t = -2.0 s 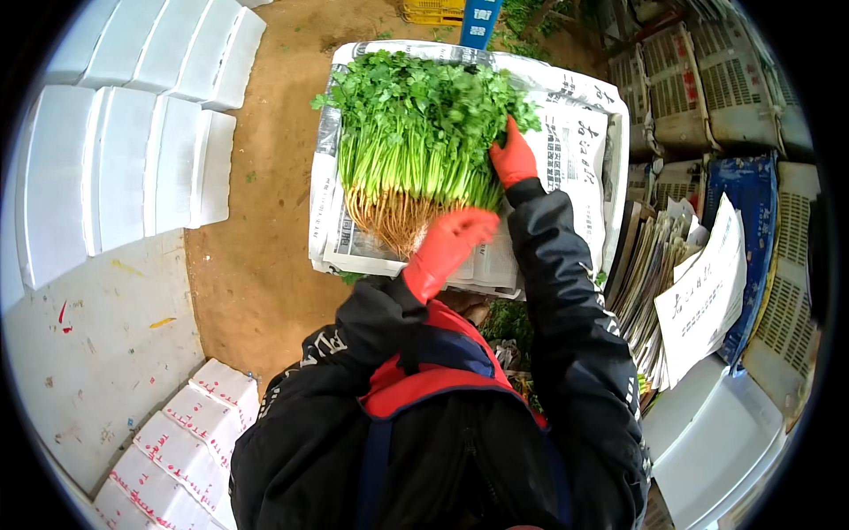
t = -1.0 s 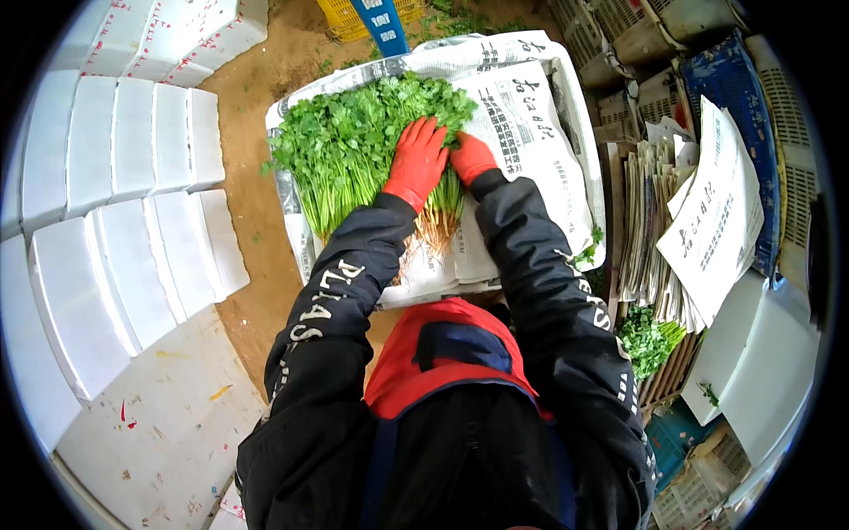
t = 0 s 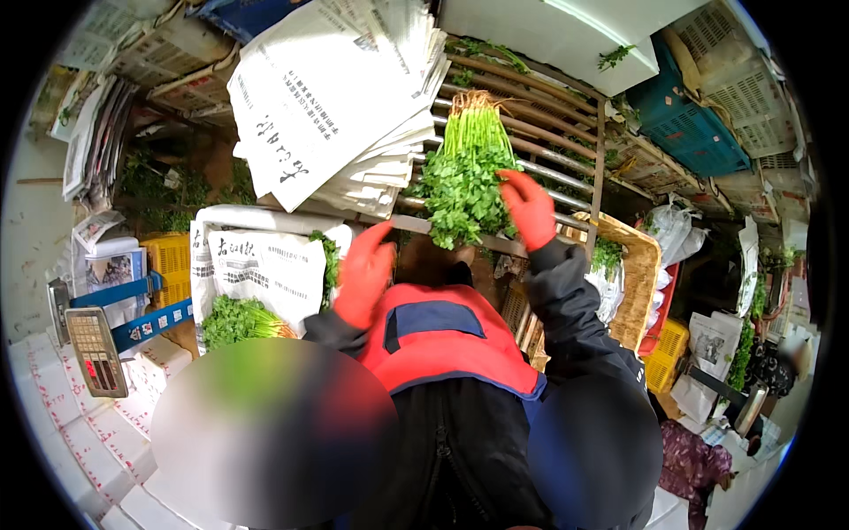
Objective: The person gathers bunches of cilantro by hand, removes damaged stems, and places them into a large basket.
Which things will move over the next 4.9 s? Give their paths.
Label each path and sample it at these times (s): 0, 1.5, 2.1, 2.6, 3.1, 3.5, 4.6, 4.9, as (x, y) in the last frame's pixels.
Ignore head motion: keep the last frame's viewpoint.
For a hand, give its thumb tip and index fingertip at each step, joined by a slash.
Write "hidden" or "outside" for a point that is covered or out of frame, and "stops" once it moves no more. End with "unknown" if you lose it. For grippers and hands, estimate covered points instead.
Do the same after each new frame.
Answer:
bunch of cilantro with roots: (471, 170) (501, 160) (488, 164) (505, 174) (503, 174) (516, 177) (488, 174) (491, 170)
left hand: (383, 252)/(384, 234) (524, 177)/(532, 167) (509, 148)/(513, 139) (514, 153)/(511, 124) (508, 153)/(507, 111) (508, 152)/(507, 109) (485, 143)/(471, 133) (481, 141)/(471, 137)
right hand: (506, 188)/(503, 174) (580, 149)/(569, 147) (528, 132)/(535, 133) (542, 140)/(536, 142) (516, 124)/(525, 128) (541, 132)/(540, 136) (493, 134)/(503, 135) (502, 129)/(498, 128)

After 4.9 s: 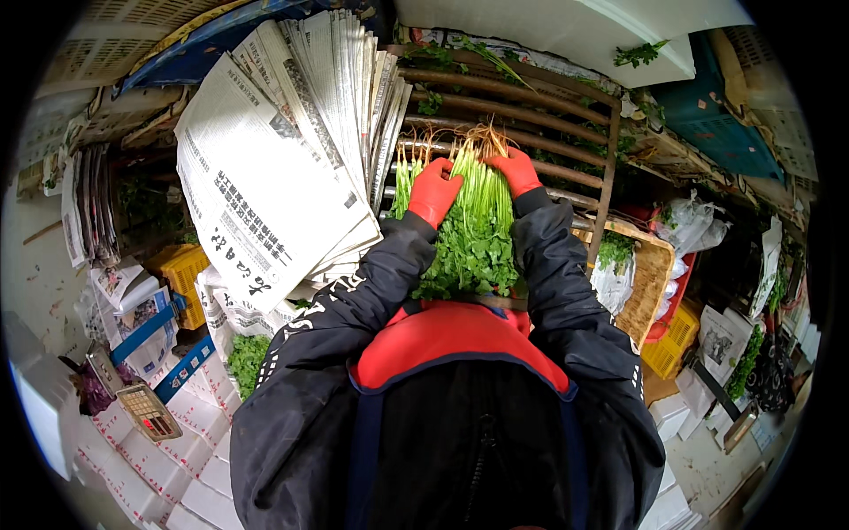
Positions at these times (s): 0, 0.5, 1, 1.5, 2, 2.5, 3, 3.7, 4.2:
bunch of cilantro with roots: (472, 212) (479, 217) (479, 219) (484, 219) (488, 220) (488, 221) (486, 223) (482, 227) (479, 225)
left hand: (460, 178)/(450, 170) (460, 185)/(451, 179) (457, 185)/(443, 166) (468, 186)/(452, 162) (483, 203)/(487, 182) (476, 194)/(477, 180) stops
right hand: (486, 158)/(484, 151) (488, 165)/(485, 156) (487, 167)/(488, 156) (494, 166)/(488, 158) (498, 177)/(492, 159) (497, 176)/(494, 161) (496, 180)/(488, 166) (490, 184)/(492, 175) (494, 183)/(495, 178)

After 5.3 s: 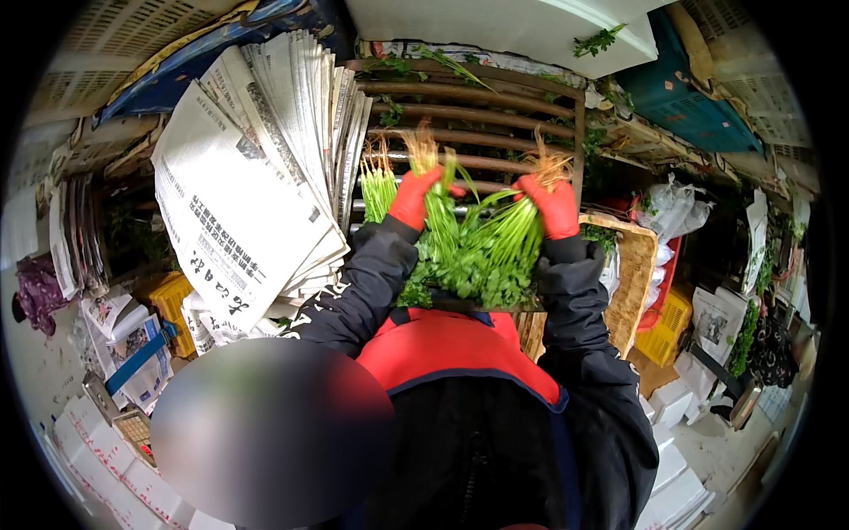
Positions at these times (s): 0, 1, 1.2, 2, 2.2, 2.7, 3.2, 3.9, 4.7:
bunch of cilantro with roots: (484, 232) (479, 210) (480, 208) (474, 210) (476, 210) (478, 213) (549, 221) (569, 197) (484, 209)
left hand: (437, 170)/(445, 176) (465, 171)/(462, 147) (477, 173)/(467, 142) (462, 175)/(470, 161) (468, 177)/(470, 161) (463, 170)/(465, 160) (435, 165)/(440, 152) (434, 161)/(435, 154) (455, 169)/(463, 165)
right hand: (525, 180)/(520, 181) (493, 165)/(490, 155) (474, 168)/(478, 156) (482, 170)/(481, 161) (476, 175)/(475, 166) (486, 179)/(482, 169) (573, 169)/(574, 169) (607, 144)/(607, 142) (486, 161)/(481, 154)

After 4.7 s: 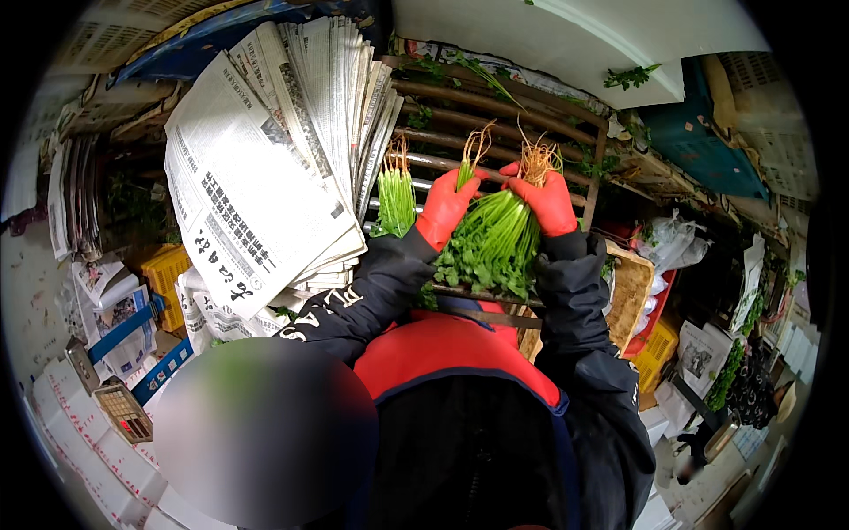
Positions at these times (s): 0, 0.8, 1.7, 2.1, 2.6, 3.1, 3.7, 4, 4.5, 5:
bunch of cilantro with roots: (501, 225) (505, 242) (449, 225) (521, 205) (606, 266) (529, 265) (518, 246) (519, 255) (571, 198) (527, 300)
left hand: (478, 181)/(485, 178) (471, 233)/(457, 201) (425, 189)/(416, 176) (431, 226)/(422, 194) (594, 278)/(615, 195) (544, 279)/(556, 241) (535, 241)/(542, 220) (532, 259)/(544, 241) (495, 194)/(480, 129) (540, 317)/(539, 246)
right hand: (510, 179)/(506, 170) (499, 208)/(501, 206) (425, 171)/(426, 168) (560, 150)/(569, 149) (640, 233)/(646, 217) (559, 222)/(550, 216) (558, 203)/(550, 192) (537, 206)/(523, 185) (640, 147)/(630, 142) (533, 243)/(529, 234)

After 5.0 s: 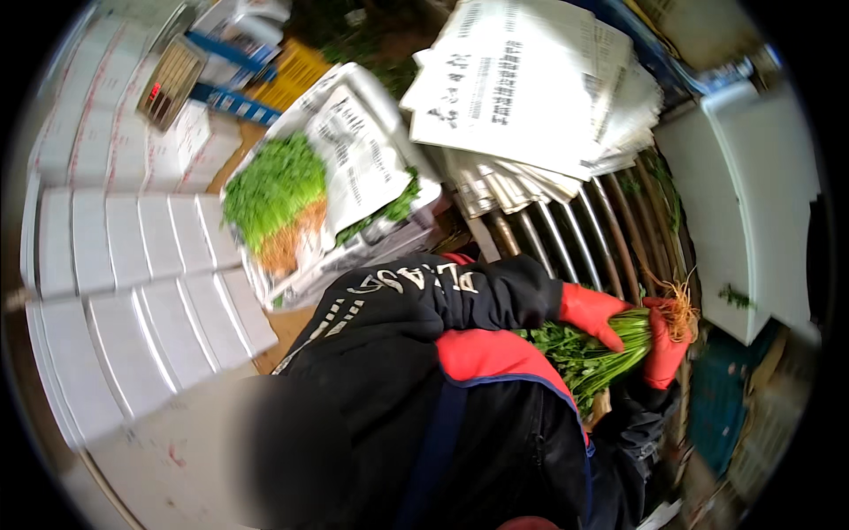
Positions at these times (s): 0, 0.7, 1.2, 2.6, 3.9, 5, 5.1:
bunch of cilantro with roots: (610, 344) (497, 271) (518, 257) (323, 156) (319, 166) stops
left hand: (617, 360)/(637, 322) (514, 276)/(529, 241) (510, 231)/(561, 206) (345, 167)/(362, 160) (290, 175)/(286, 179) (286, 203)/(275, 189) (256, 235)/(237, 234)
right hand: (657, 308)/(655, 303) (500, 194)/(498, 185) (552, 337)/(544, 310) (333, 165)/(331, 169) (326, 160)/(328, 132) (387, 228)/(380, 213) (367, 221)/(359, 206)

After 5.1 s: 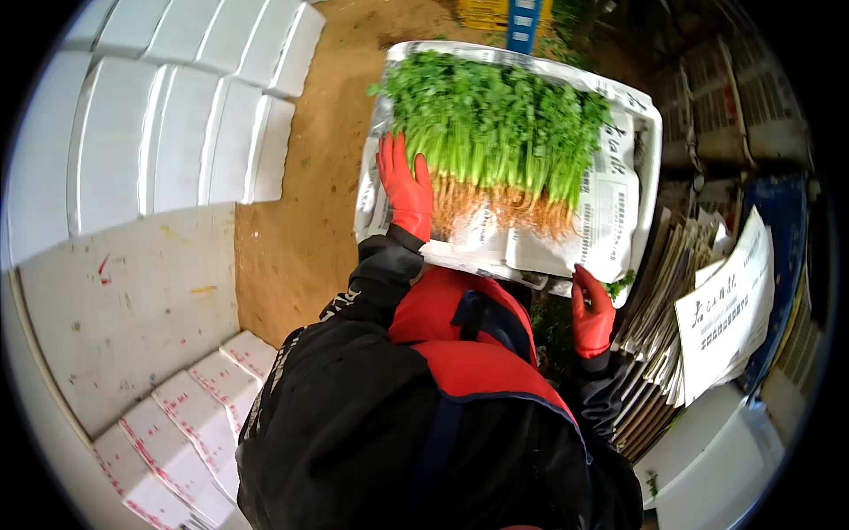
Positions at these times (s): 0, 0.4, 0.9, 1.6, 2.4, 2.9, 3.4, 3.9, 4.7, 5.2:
large bunch of cilantro with roots: (451, 135) (451, 135) (451, 135) (441, 144) (427, 142) (445, 133) hidden hidden hidden hidden
left hand: (427, 158)/(402, 134) (477, 179)/(442, 152) (493, 150)/(470, 120) (420, 186)/(404, 196) (389, 190)/(382, 172) (441, 145)/(439, 119) (554, 202)/(570, 188) (512, 448)/(515, 449) (533, 447)/(545, 451) (528, 451)/(543, 452)
right hand: (574, 289)/(579, 269) (466, 261)/(457, 236) (526, 295)/(531, 275) (417, 91)/(443, 73) (444, 78)/(441, 59) (433, 188)/(432, 181) (513, 319)/(523, 306) (485, 429)/(492, 429) (513, 409)/(524, 409) (521, 394)/(521, 393)

